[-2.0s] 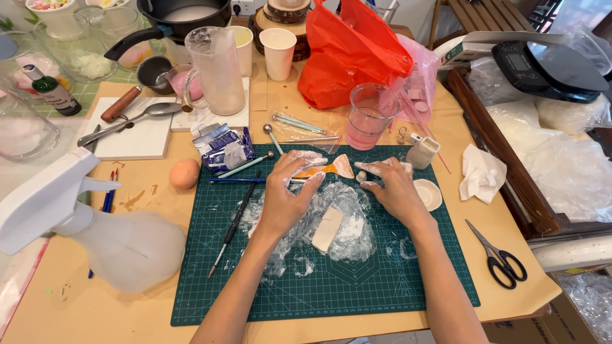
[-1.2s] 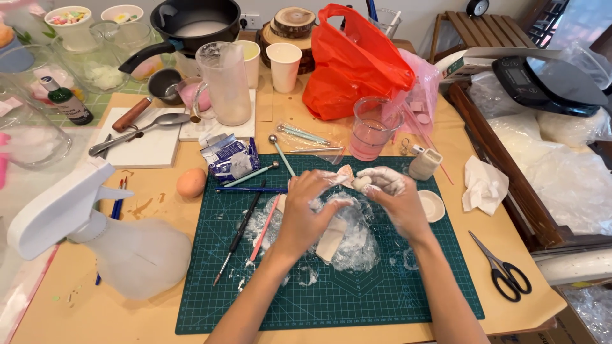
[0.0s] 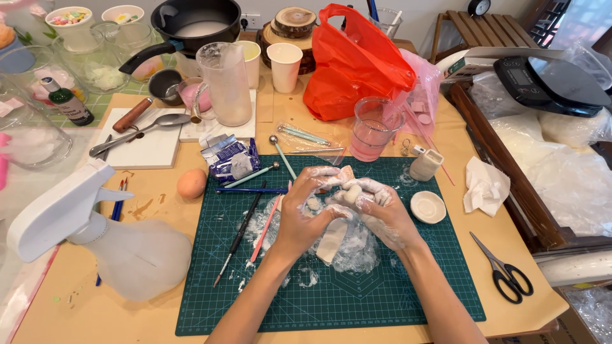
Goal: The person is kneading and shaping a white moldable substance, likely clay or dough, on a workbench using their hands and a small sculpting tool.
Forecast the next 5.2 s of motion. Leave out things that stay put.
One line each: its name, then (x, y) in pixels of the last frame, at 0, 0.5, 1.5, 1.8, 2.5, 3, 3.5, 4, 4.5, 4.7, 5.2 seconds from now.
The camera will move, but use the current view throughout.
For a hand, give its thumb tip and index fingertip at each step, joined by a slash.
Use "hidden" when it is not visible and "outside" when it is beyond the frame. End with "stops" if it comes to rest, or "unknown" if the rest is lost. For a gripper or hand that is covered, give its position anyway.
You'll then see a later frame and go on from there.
small bit of white clay: hidden hidden hidden hidden hidden (315, 198) (326, 186) (331, 192) stops
left hand: (347, 211)/(338, 180) (343, 203)/(340, 188) (346, 204)/(341, 189) (348, 206)/(340, 185) (312, 199)/(317, 190) (315, 206)/(315, 194) (323, 185)/(322, 185) (331, 190)/(335, 182) (335, 195)/(337, 182) (336, 195)/(335, 183) (331, 192)/(332, 187)
right hand: (358, 202)/(344, 185) (351, 204)/(351, 187) (366, 187)/(349, 182) (356, 195)/(348, 185) (356, 201)/(354, 188) (361, 199)/(357, 183) (334, 210)/(336, 184) (337, 207)/(337, 185) (341, 202)/(341, 186) stops

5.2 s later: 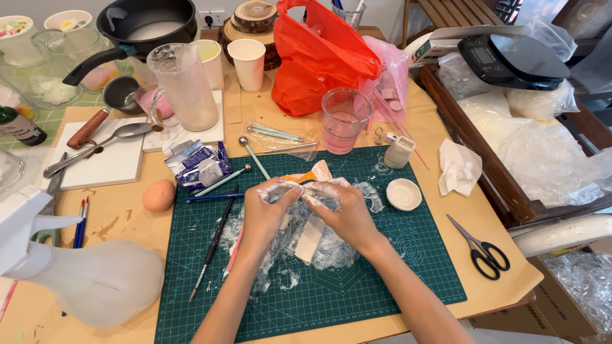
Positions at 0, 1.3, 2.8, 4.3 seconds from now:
small bit of white clay: (303, 189) (292, 190) (315, 192) (313, 189)
left hand: (299, 191)/(300, 185) (277, 172)/(305, 190) (308, 199)/(305, 189) (307, 197)/(303, 189)
right hand: (309, 202)/(308, 188) (312, 199)/(310, 186) (320, 192)/(317, 199) (334, 178)/(315, 187)

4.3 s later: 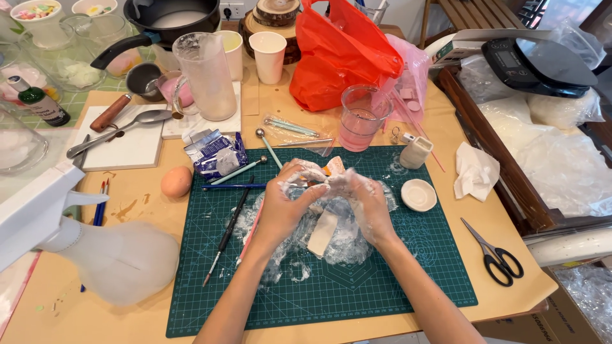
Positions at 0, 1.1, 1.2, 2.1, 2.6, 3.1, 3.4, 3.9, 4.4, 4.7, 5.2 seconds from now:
small bit of white clay: (331, 183) (325, 184) (325, 184) (338, 196) (330, 189) (330, 189) (326, 194) (313, 175) (326, 181) (318, 178) (314, 178)
left hand: (326, 191)/(322, 183) (317, 185)/(314, 171) (317, 185)/(314, 171) (333, 203)/(334, 191) (326, 195)/(322, 187) (325, 194)/(324, 187) (323, 198)/(322, 188) (312, 177)/(317, 176) (323, 186)/(326, 175) (318, 182)/(320, 173) (315, 180)/(315, 177)
right hand: (353, 174)/(332, 182) (340, 183)/(332, 179) (338, 184)/(330, 180) (336, 197)/(324, 186) (338, 190)/(329, 191) (336, 191)/(327, 190) (331, 197)/(322, 195) (341, 188)/(341, 170) (335, 189)/(332, 179) (354, 172)/(351, 156) (358, 191)/(360, 180)

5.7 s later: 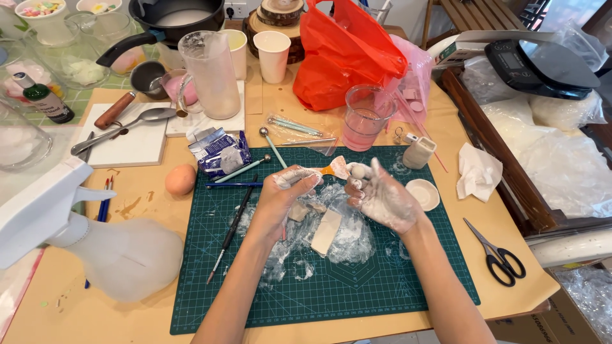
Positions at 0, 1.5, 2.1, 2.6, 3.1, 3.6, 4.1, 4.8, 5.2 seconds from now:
small rounded white clay figure: (358, 172) (334, 184) (329, 195) (329, 195) (329, 197) (336, 189) (335, 196) stops
small bit of white clay: (318, 175) (319, 186) (321, 192) (322, 193) (323, 196) hidden hidden hidden hidden
left hand: (318, 179)/(318, 177) (317, 189)/(318, 184) (318, 195)/(315, 191) (318, 197)/(316, 190) (320, 200)/(316, 194) (322, 193)/(317, 185) (323, 197)/(320, 187) (322, 195)/(321, 178) (323, 198)/(325, 185)
right hand: (375, 159)/(359, 174) (347, 188)/(335, 173) (333, 203)/(328, 194) (333, 202)/(329, 193) (333, 205)/(329, 196) (346, 194)/(336, 187) (343, 200)/(334, 192) stops

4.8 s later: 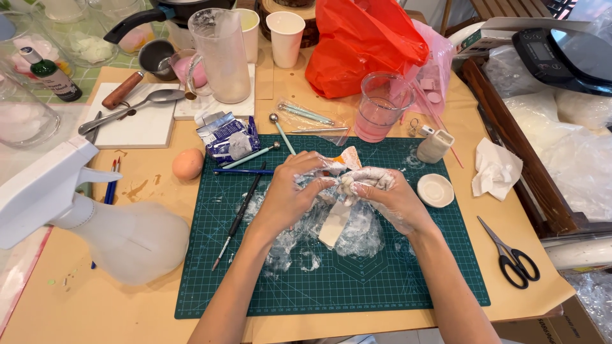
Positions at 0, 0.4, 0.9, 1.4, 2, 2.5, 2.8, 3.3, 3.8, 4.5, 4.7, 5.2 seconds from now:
small rounded white clay figure: (346, 184) (346, 188) (344, 184) (344, 183) (343, 186) (344, 188) (344, 189) (344, 188) (348, 185) (355, 182) (357, 177) hidden
small lump of white clay: (326, 198) (326, 198) (326, 198) (326, 198) (326, 198) (326, 198) (326, 198) (326, 198) (326, 198) (326, 198) (327, 190) (329, 186)
left hand: (332, 185)/(331, 167) (333, 187)/(335, 175) (334, 181)/(334, 172) (335, 181)/(334, 174) (333, 182)/(332, 173) (334, 184)/(334, 175) (333, 185)/(334, 174) (339, 188)/(337, 175) (340, 188)/(339, 177) (323, 208)/(324, 192) (326, 198)/(324, 185) (328, 189)/(325, 182)
right hand: (355, 190)/(347, 180) (351, 193)/(344, 185) (347, 193)/(344, 177) (352, 185)/(344, 178) (351, 185)/(343, 177) (354, 184)/(344, 178) (353, 186)/(344, 179) (354, 187)/(343, 179) (356, 180)/(347, 171) (353, 189)/(357, 178) (355, 183)/(359, 168) (342, 186)/(338, 182)

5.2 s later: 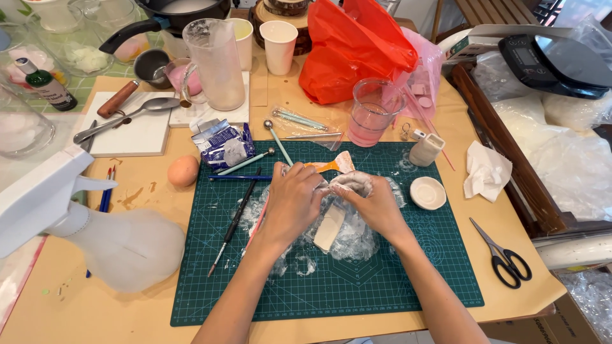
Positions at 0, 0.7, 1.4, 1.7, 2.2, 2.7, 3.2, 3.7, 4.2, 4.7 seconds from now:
small lump of white clay: (324, 189) (336, 179) (314, 170) (304, 166) (329, 184) (323, 177) (337, 179) (347, 185) (360, 191) (380, 199)
left hand: (323, 193)/(321, 186) (329, 185)/(329, 171) (288, 149)/(298, 164) (309, 163)/(315, 166) (329, 184)/(332, 172) (321, 167)/(324, 177) (330, 177)/(329, 171) (339, 192)/(340, 180) (356, 206)/(363, 195) (367, 225)/(380, 200)
right hand: (337, 189)/(333, 186) (342, 180)/(336, 180) (317, 208)/(314, 197) (320, 207)/(313, 192) (331, 193)/(328, 173) (345, 181)/(335, 182) (345, 184)/(341, 178) (349, 179)/(337, 180) (408, 157)/(350, 147) (451, 156)/(390, 134)

